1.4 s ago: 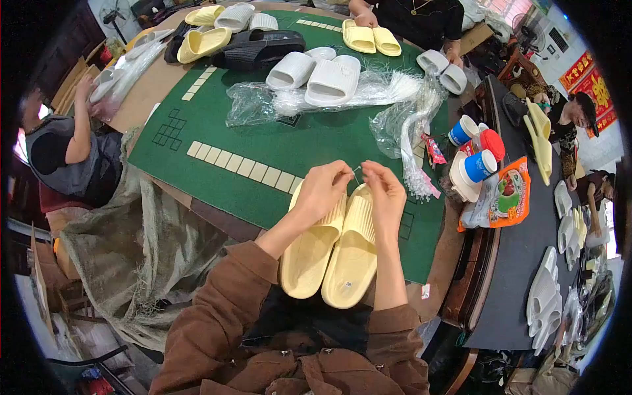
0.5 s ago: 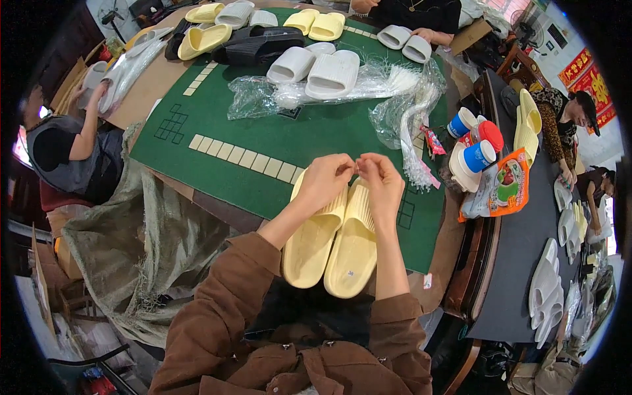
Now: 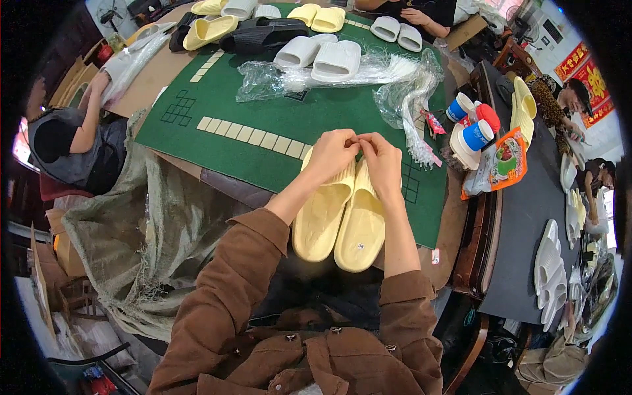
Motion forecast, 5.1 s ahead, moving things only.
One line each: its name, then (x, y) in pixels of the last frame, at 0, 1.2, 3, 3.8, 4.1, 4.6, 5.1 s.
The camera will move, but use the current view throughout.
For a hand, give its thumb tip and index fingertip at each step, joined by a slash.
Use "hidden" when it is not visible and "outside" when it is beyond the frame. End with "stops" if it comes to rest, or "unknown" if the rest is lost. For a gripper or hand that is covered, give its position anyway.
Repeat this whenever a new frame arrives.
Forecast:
pair of yellow slippers: (341, 212) (337, 221) (356, 205) (381, 207) (377, 205) (369, 201) (182, 124)
thin clear plastic tie: (357, 141) (359, 140) (371, 143) hidden hidden hidden hidden
left hand: (358, 144)/(357, 142) (361, 147)/(360, 145) (358, 145)/(359, 144) (377, 156)/(374, 152) (392, 226)/(409, 203) (375, 245)/(395, 211) (194, 132)/(205, 104)
right hand: (367, 140)/(366, 139) (365, 141)/(363, 136) (404, 123)/(401, 118) (461, 129)/(459, 119) (462, 165)/(459, 157) (412, 205)/(406, 202) (548, 283)/(552, 272)

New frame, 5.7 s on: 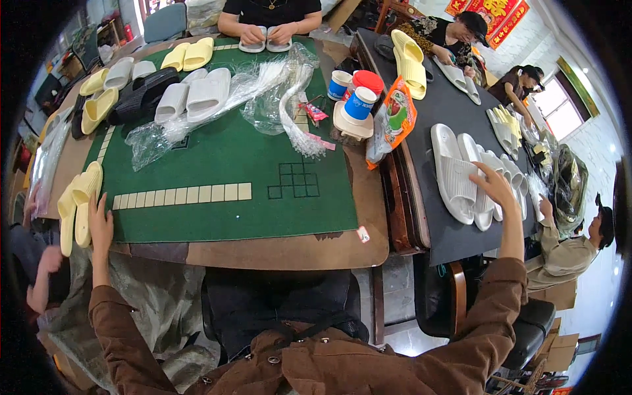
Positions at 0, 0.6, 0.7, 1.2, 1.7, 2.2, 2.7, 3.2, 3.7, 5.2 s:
pair of yellow slippers: (79, 205) (40, 217) stops
pair of light gray slippers: (461, 175) (292, 258) (264, 241) (247, 212) (255, 216) (243, 218) (243, 218) (257, 211) (261, 209) (258, 225)
thin clear plastic tie: hidden hidden hidden hidden hidden (295, 203) (360, 188) hidden hidden (279, 228)
left hand: (103, 213)/(102, 191) (212, 216)/(215, 201) (208, 212)/(209, 196) (227, 219)/(206, 193) (243, 188)/(238, 166) (272, 239)/(286, 244) (163, 232)/(183, 255) (249, 221)/(240, 202) (269, 204)/(248, 186) (270, 219)/(253, 211)
right hand: (474, 177)/(476, 167) (374, 236)/(372, 227) (329, 224)/(327, 220) (294, 191)/(292, 172) (312, 208)/(319, 194) (311, 199)/(301, 187) (350, 207)/(349, 197) (288, 225)/(283, 203) (280, 201)/(280, 185) (297, 232)/(289, 225)

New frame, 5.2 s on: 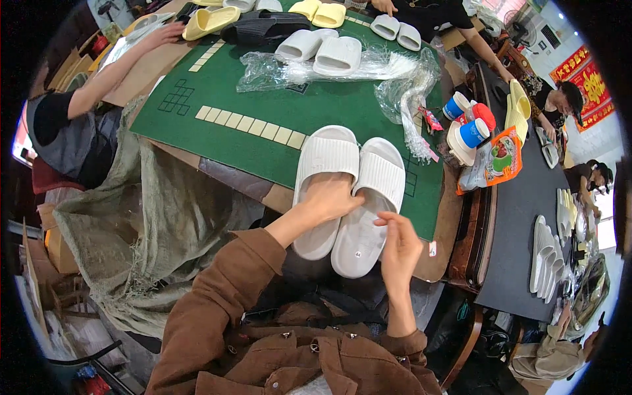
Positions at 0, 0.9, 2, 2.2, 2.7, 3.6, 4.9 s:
thin clear plastic tie: (369, 209) (371, 133) (368, 123) (374, 130) (367, 118) (358, 124) (369, 129)
left hand: (361, 197)/(345, 182) (359, 197)/(337, 184) (355, 140)/(353, 132) (366, 125)/(361, 121) (362, 94)/(358, 98) (342, 99)/(342, 104) (363, 114)/(364, 116)
right hand: (391, 220)/(385, 211) (376, 140)/(377, 140) (375, 128)/(375, 125) (372, 133)/(372, 130) stops

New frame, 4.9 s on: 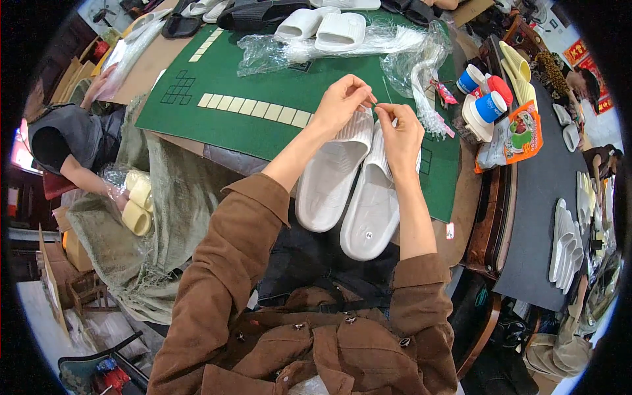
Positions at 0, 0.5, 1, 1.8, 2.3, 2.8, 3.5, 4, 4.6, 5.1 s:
pair of light gray slippers: (354, 184) (353, 183) (353, 185) (353, 184) (354, 184) (355, 183) (356, 179) (353, 178) (358, 174) (340, 168)
pair of light gray slippers: (562, 240) (562, 240) (562, 240) (562, 240) (562, 240) (562, 240) (562, 240) (562, 240) (538, 201) (522, 236)
thin clear plastic tie: (375, 104) (373, 103) (376, 111) (380, 108) (379, 108) (377, 109) (379, 115) (373, 117) hidden hidden
left hand: (368, 88)/(369, 91) (365, 105)/(365, 86) (373, 113)/(373, 112) (370, 107)/(367, 106) (370, 107)/(368, 106) (371, 109)/(371, 108) (371, 109)/(369, 108) (371, 112)/(371, 107) (348, 183)/(344, 158) (342, 170)/(340, 148)
right hand: (381, 110)/(383, 108) (388, 112)/(389, 109) (385, 114)/(385, 111) (393, 114)/(395, 114) (390, 114)/(390, 113) (386, 115)/(384, 113) (417, 127)/(413, 117) (540, 221)/(545, 209) (544, 200)/(553, 205) (530, 241)/(535, 237)

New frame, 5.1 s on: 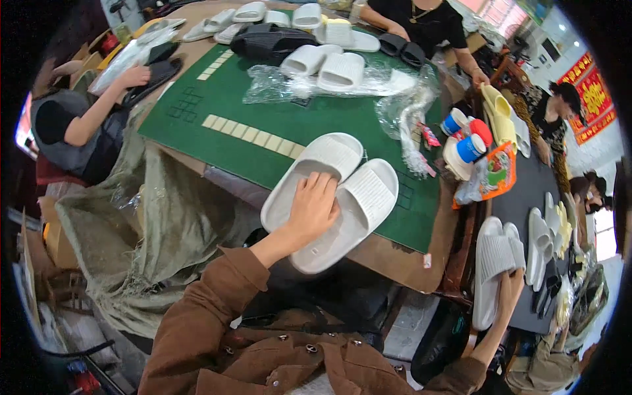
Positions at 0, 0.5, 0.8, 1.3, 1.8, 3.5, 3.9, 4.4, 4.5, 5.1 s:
pair of light gray slippers: (331, 200) (202, 132) (191, 116) (188, 120) stops
pair of light gray slippers: (498, 265) (401, 243) (365, 205) (334, 184) stops
green woven sack: (138, 227) (138, 227) (138, 227) (138, 227) (138, 227) (154, 229) (139, 243) (127, 203) (122, 201) (135, 248)
left hand: (332, 202)/(332, 182) (201, 130)/(194, 120) (188, 115)/(177, 100) (300, 171)/(300, 143) (169, 195)/(153, 190) (153, 278)/(149, 256) (113, 279)/(109, 270) (24, 205)/(22, 196) unknown
right hand: (506, 268)/(511, 265) (417, 252)/(426, 238) (376, 207)/(389, 205) (374, 203)/(374, 191) (439, 229)/(438, 222) (206, 262)/(172, 234) (203, 227)/(203, 228) (102, 131)/(104, 126) (97, 128)/(99, 123) (150, 221)/(145, 217)

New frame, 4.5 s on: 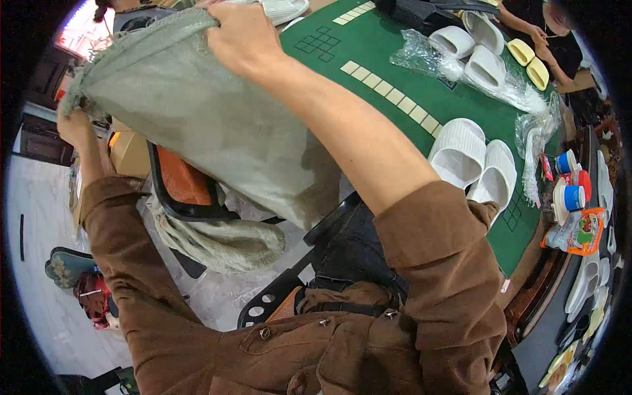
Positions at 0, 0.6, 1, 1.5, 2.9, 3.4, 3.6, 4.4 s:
green woven sack: (222, 123) (223, 178) (237, 174) (223, 174) (191, 162) (212, 141) (213, 142) (223, 152)
left hand: (76, 108)/(75, 99) (141, 215)/(133, 202) (195, 220)/(194, 213) (152, 165)/(152, 166) (123, 133)/(123, 131) (147, 153)/(157, 148) (165, 135)/(176, 130) (147, 153)/(144, 147)
right hand: (216, 37)/(218, 33) (259, 152)/(254, 147) (310, 189)/(303, 184) (278, 205)/(256, 192) (273, 197)/(267, 193) (277, 204)/(271, 199) (278, 204)/(272, 200) (283, 187)/(270, 168)

